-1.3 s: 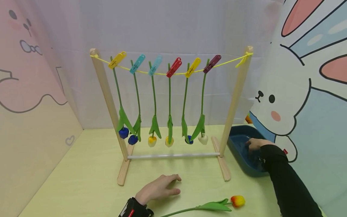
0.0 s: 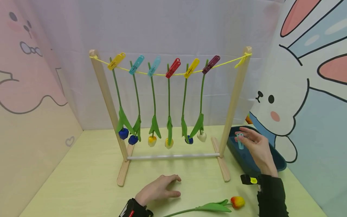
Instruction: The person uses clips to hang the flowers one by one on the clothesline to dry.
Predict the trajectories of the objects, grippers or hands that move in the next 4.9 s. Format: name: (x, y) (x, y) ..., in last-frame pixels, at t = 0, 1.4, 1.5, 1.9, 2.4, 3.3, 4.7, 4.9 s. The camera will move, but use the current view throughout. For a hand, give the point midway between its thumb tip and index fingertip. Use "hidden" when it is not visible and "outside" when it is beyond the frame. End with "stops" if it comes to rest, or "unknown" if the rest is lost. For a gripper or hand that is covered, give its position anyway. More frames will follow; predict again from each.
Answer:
red and yellow tulip: (201, 208) (201, 208) (201, 208) (198, 206) (196, 201) (191, 184) (180, 164) (182, 165)
light blue clothespin: (240, 141) (239, 151) (239, 151) (238, 150) (240, 147) (240, 146) (244, 143) (244, 142)
left hand: (180, 189) (179, 211) (179, 212) (178, 212) (176, 203) (170, 181) (168, 160) (169, 159)
right hand: (237, 133) (233, 144) (233, 144) (233, 143) (237, 139) (238, 139) (243, 135) (244, 133)

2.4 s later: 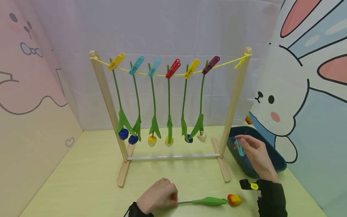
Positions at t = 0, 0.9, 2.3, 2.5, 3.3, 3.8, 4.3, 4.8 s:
red and yellow tulip: (196, 202) (191, 184) (180, 165) (182, 165) (186, 156) (197, 138) (209, 120) (217, 108)
light blue clothespin: (240, 147) (240, 147) (244, 143) (244, 142) (245, 129) (251, 109) (257, 76) (247, 58)
left hand: (176, 204) (171, 181) (168, 161) (169, 159) (175, 150) (193, 135) (207, 118) (215, 106)
right hand: (237, 140) (238, 139) (243, 135) (244, 134) (252, 125) (261, 104) (267, 71) (256, 48)

